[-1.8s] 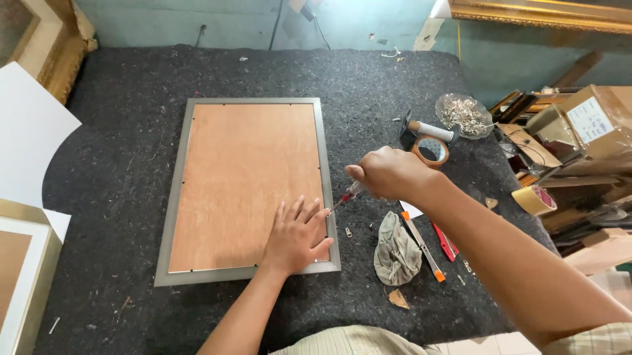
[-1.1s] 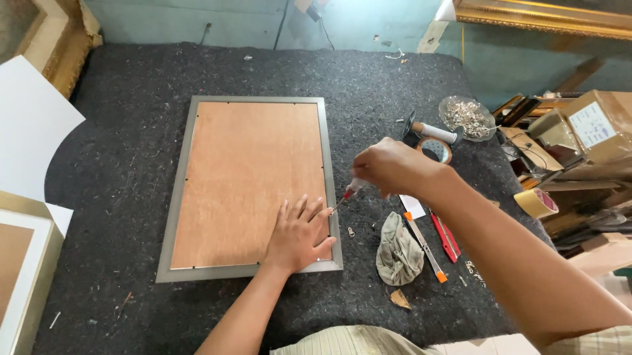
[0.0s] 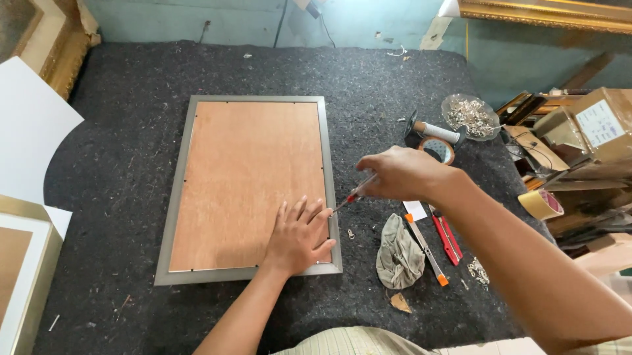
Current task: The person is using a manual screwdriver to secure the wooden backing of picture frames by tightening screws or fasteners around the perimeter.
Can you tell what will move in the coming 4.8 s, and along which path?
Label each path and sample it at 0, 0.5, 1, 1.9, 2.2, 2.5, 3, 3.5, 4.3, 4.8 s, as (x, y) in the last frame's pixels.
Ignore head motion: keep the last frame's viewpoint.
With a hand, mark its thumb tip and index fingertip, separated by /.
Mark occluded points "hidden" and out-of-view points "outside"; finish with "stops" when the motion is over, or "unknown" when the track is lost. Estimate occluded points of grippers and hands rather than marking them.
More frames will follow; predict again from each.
right hand: (361, 187)/(360, 172) (373, 185)/(355, 170) (360, 185)/(349, 186) (356, 181)/(354, 182) (356, 182)/(377, 187) (353, 180)/(363, 188) (354, 177)/(367, 184) (356, 184)/(352, 185) (368, 181)/(361, 184) (366, 182)/(360, 183)

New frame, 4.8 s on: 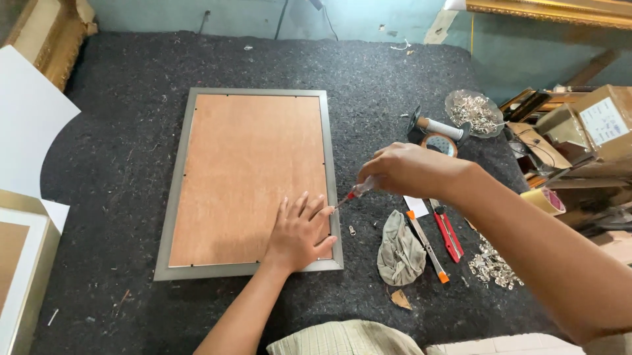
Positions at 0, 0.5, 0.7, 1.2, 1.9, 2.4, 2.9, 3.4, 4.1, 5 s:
right hand: (370, 179)/(364, 180) (368, 180)/(365, 180) (362, 171)/(385, 182) (358, 174)/(372, 175) (371, 181)/(364, 183) (377, 179)/(373, 183) (366, 168)/(368, 178) (362, 173)/(370, 190) (382, 190)/(361, 179) (373, 185)/(363, 184)

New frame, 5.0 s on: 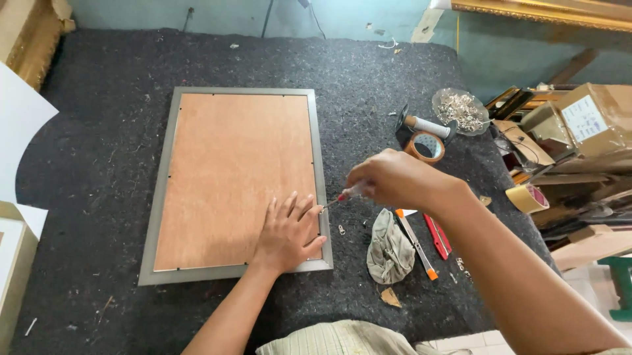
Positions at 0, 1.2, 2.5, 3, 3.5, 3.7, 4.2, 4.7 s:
right hand: (358, 186)/(349, 185) (346, 185)/(354, 179) (348, 175)/(355, 184) (362, 175)/(374, 190) (356, 174)/(370, 192) (355, 189)/(348, 189) (360, 187)/(348, 189) (351, 181)/(356, 194)

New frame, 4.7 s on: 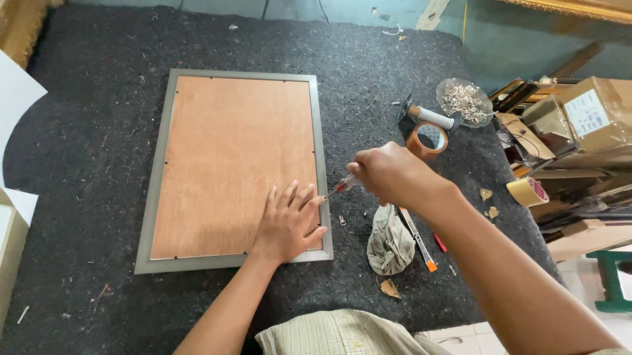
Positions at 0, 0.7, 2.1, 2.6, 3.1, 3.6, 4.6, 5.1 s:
right hand: (356, 172)/(360, 184) (369, 179)/(363, 165) (349, 172)/(358, 173) (360, 178)/(359, 162) (359, 184)/(365, 176) (366, 188)/(355, 171) (367, 188)/(354, 180) (364, 184)/(349, 185)

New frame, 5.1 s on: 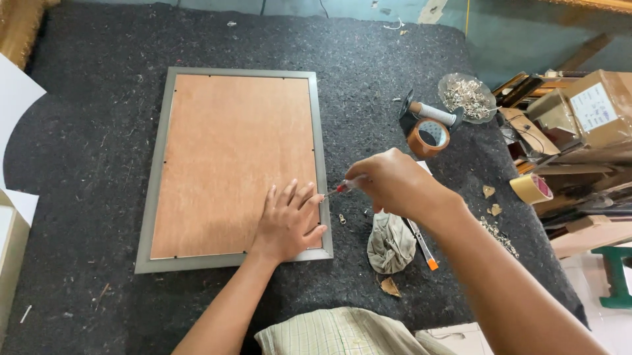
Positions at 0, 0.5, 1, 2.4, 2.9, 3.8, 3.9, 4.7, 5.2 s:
right hand: (362, 183)/(347, 185) (359, 179)/(351, 181) (359, 176)/(357, 177) (353, 182)/(359, 193) (356, 178)/(358, 182) (360, 186)/(347, 184) (347, 178)/(347, 181) (358, 181)/(351, 186) (363, 173)/(363, 180)

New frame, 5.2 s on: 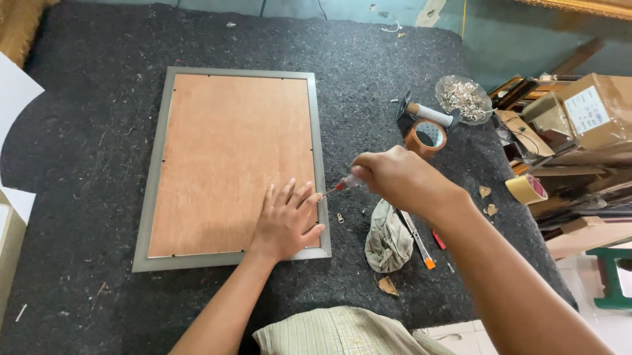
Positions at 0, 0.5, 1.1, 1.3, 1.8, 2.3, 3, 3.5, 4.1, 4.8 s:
screwdriver with clear and red handle: (345, 183) (346, 182) (347, 188) (349, 187) (348, 185) (348, 189) (349, 188) (361, 215) (365, 198) (374, 189)
small metal D-ring hanger: (340, 218) (340, 218) (340, 218) (340, 218) (340, 218) (340, 218) (340, 218) (340, 218) (344, 215) (323, 224)
left hand: (323, 227)/(320, 196) (323, 227)/(321, 197) (322, 227)/(320, 197) (322, 227)/(320, 197) (321, 227)/(320, 197) (322, 227)/(320, 197) (323, 228)/(320, 197) (322, 227)/(318, 197) (342, 223)/(338, 215) (324, 226)/(321, 233)
right hand: (362, 172)/(363, 178) (364, 169)/(362, 169) (352, 175)/(367, 186) (365, 182)/(358, 185) (365, 180)/(354, 176) (357, 174)/(362, 191) (367, 189)/(356, 185) (372, 225)/(369, 229) (366, 212)/(369, 209) (370, 201)/(374, 209)

